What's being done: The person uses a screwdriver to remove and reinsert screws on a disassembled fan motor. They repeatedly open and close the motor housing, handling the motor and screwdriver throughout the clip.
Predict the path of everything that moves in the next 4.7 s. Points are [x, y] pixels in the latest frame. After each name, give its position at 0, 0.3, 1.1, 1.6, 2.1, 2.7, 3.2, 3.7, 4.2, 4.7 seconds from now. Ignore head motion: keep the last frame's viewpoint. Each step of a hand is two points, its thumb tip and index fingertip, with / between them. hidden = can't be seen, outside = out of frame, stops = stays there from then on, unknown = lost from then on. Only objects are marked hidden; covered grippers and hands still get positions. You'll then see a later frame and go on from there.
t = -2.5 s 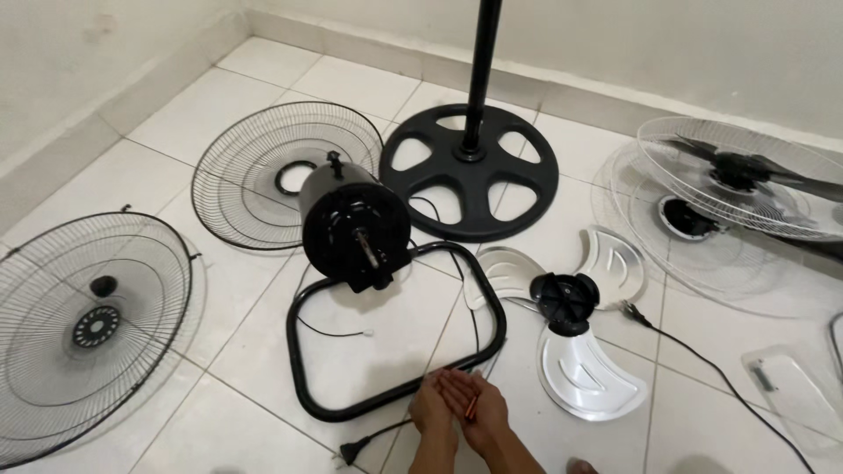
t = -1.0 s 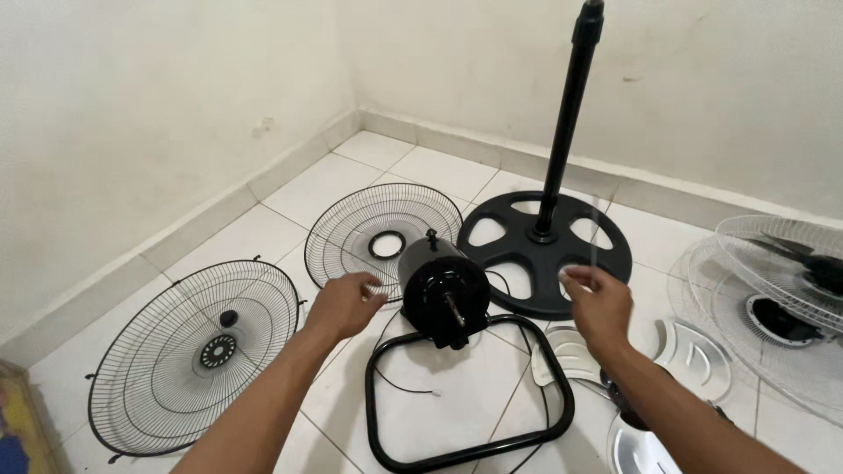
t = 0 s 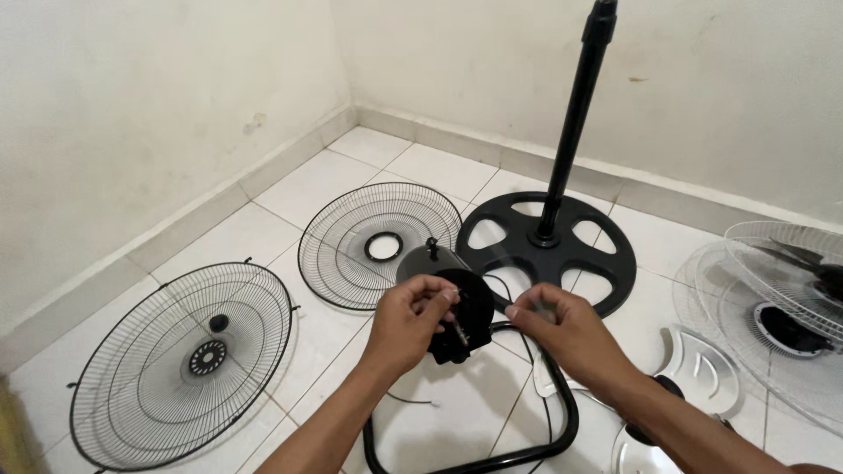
orange-handled screwdriver: [501, 299] [513, 268] [494, 241] [483, 242] [497, 227] [460, 261] [451, 259] [447, 258] [455, 254] [466, 258]
black fan motor on tubular stand: [448, 296] [448, 296] [446, 290] [444, 287] [444, 286] [437, 285] [435, 284] stops
left hand: [453, 293]/[458, 295] [473, 306]/[474, 305] [436, 311]/[400, 267] [429, 302]/[401, 260] stops
right hand: [510, 310]/[509, 316] [486, 305]/[482, 311] [485, 257]/[492, 264] [478, 261]/[486, 267] [480, 256]/[488, 258] [452, 288]/[458, 288] [449, 289]/[454, 287] [448, 288]/[452, 287] [447, 281]/[456, 285] [450, 280]/[453, 293]

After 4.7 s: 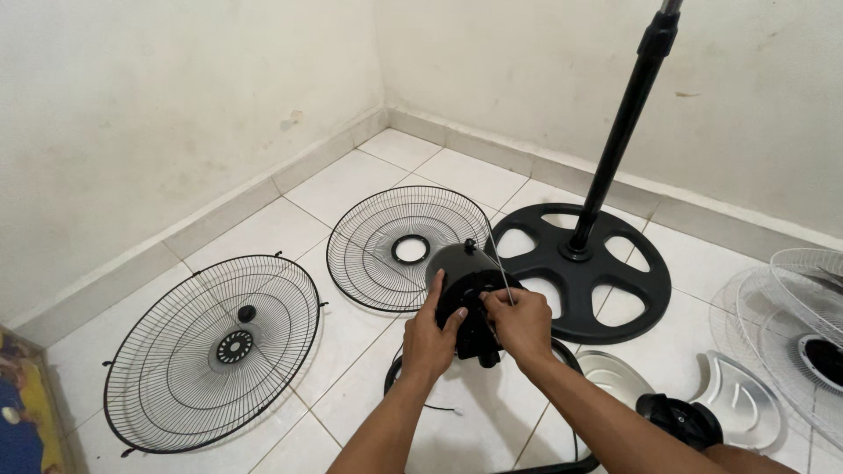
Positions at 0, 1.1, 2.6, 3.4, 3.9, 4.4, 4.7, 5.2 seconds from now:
orange-handled screwdriver: [502, 273] [483, 273] [475, 282] [467, 285] [509, 293] [532, 308] [508, 312] [498, 312]
black fan motor on tubular stand: [466, 291] [467, 292] [466, 290] [467, 292] [483, 310] [479, 302] stops
left hand: [465, 312]/[439, 270] [464, 312]/[438, 270] [465, 313]/[438, 271] [465, 317]/[436, 274] [471, 335]/[436, 273] [473, 312]/[469, 295] [475, 303]/[473, 298] [479, 303]/[469, 303]
right hand: [484, 294]/[486, 307] [479, 295]/[487, 308] [474, 298]/[491, 308] [477, 302]/[488, 306] [528, 316]/[522, 304] [520, 332]/[537, 352] [496, 327]/[503, 351] [485, 333]/[486, 358]

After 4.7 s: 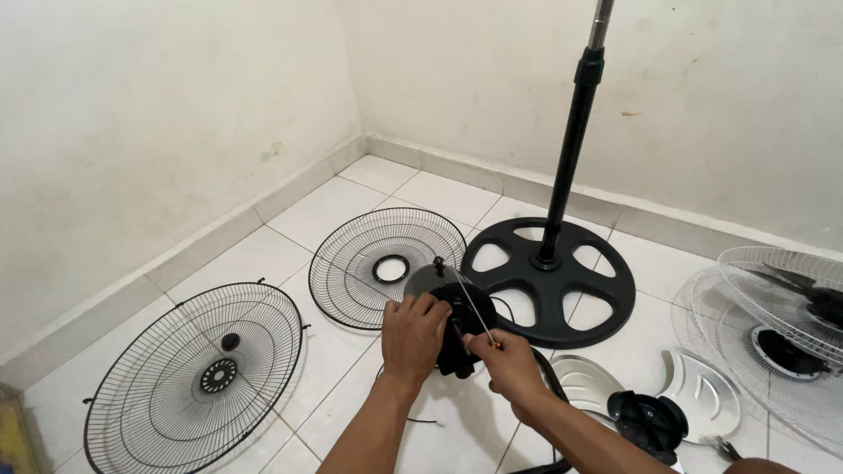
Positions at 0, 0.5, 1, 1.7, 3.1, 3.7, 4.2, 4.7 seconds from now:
orange-handled screwdriver: [479, 319] [470, 319] [470, 321] [471, 323] [507, 346] [498, 345] stops
left hand: [448, 312]/[446, 308] [452, 312]/[442, 313] [452, 308]/[440, 311] [450, 310]/[445, 317] [452, 312]/[434, 282] stops
right hand: [468, 334]/[476, 357] [459, 341]/[461, 364] [459, 342]/[462, 366] [461, 341]/[459, 364] [535, 374]/[539, 367] [520, 371]/[520, 359] stops

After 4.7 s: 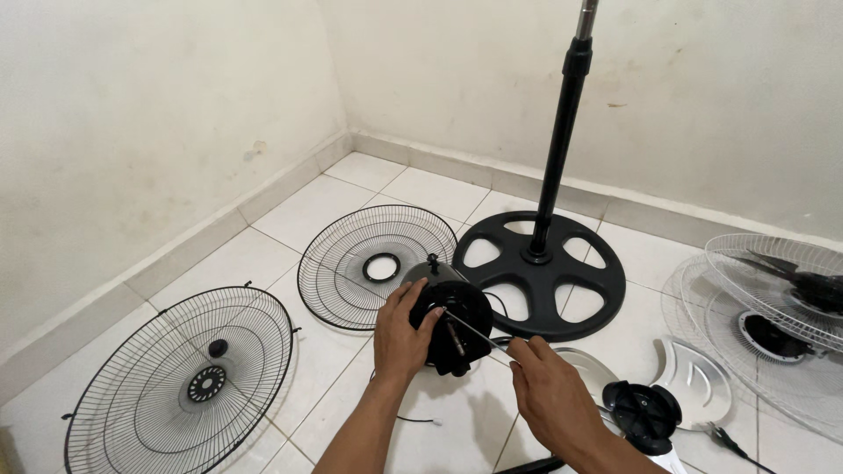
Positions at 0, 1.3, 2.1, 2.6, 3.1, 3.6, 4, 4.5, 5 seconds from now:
orange-handled screwdriver: [490, 341] [486, 338] [471, 338] [481, 349] [476, 343] [479, 340] stops
right hand: [512, 367]/[511, 354] [510, 366]/[510, 357] [491, 365]/[480, 355] [492, 376]/[484, 352] [500, 362]/[485, 352] [496, 362]/[483, 348] [497, 358]/[489, 346] [495, 361]/[491, 345] [499, 348]/[490, 345]

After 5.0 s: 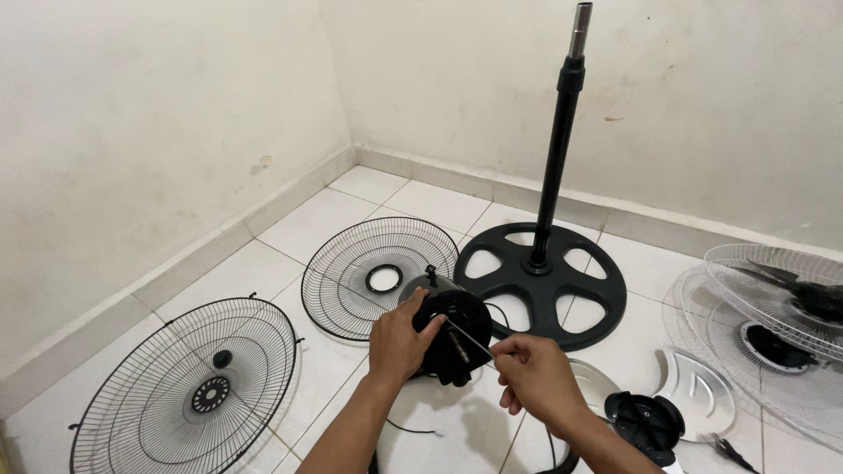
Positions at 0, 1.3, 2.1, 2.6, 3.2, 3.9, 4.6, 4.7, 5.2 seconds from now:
orange-handled screwdriver: [481, 348] [479, 346] [482, 346] [475, 323] [469, 306] [470, 303] [470, 303] [472, 303] [510, 270]
left hand: [442, 317]/[422, 289] [443, 318]/[424, 289] [442, 317]/[425, 286] [437, 309]/[418, 284] [434, 297]/[415, 277] [434, 297]/[417, 273] [437, 302]/[419, 272] [437, 304]/[420, 273] [437, 302]/[413, 275]
right hand: [500, 360]/[492, 357] [497, 375]/[492, 355] [487, 369]/[488, 349] [481, 337]/[487, 327] [469, 320]/[485, 313] [465, 312]/[486, 309] [469, 311]/[493, 305] [472, 309]/[496, 305] [540, 282]/[543, 280]

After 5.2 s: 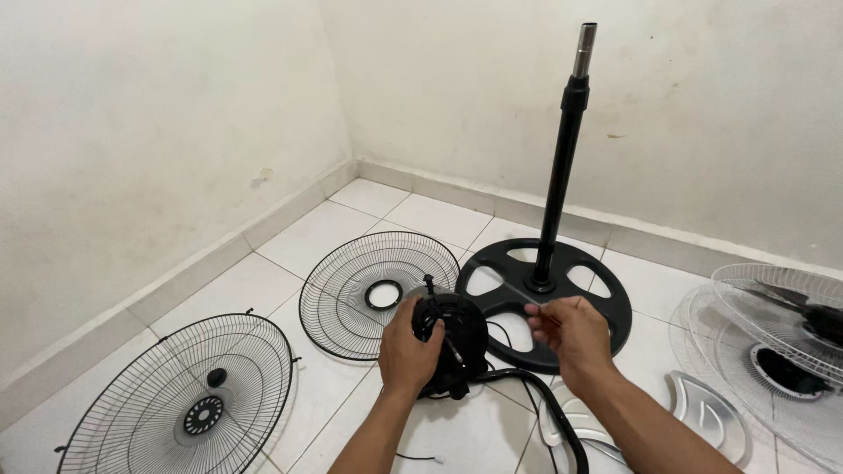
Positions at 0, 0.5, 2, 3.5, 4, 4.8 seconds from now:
orange-handled screwdriver: [516, 291] [482, 320] [705, 424] [683, 456] [659, 359] [525, 326]
black fan motor on tubular stand: [449, 340] [455, 344] [469, 351] stops
left hand: [440, 322]/[416, 294] [450, 339]/[432, 304] [601, 457]/[593, 462] [643, 449]/[637, 448] [614, 369]/[615, 370] [441, 353]/[446, 353]
right hand: [547, 304]/[550, 303] [468, 345]/[482, 316] [682, 446]/[688, 451] outside/[669, 472] [628, 383]/[620, 377] [512, 365]/[508, 365]

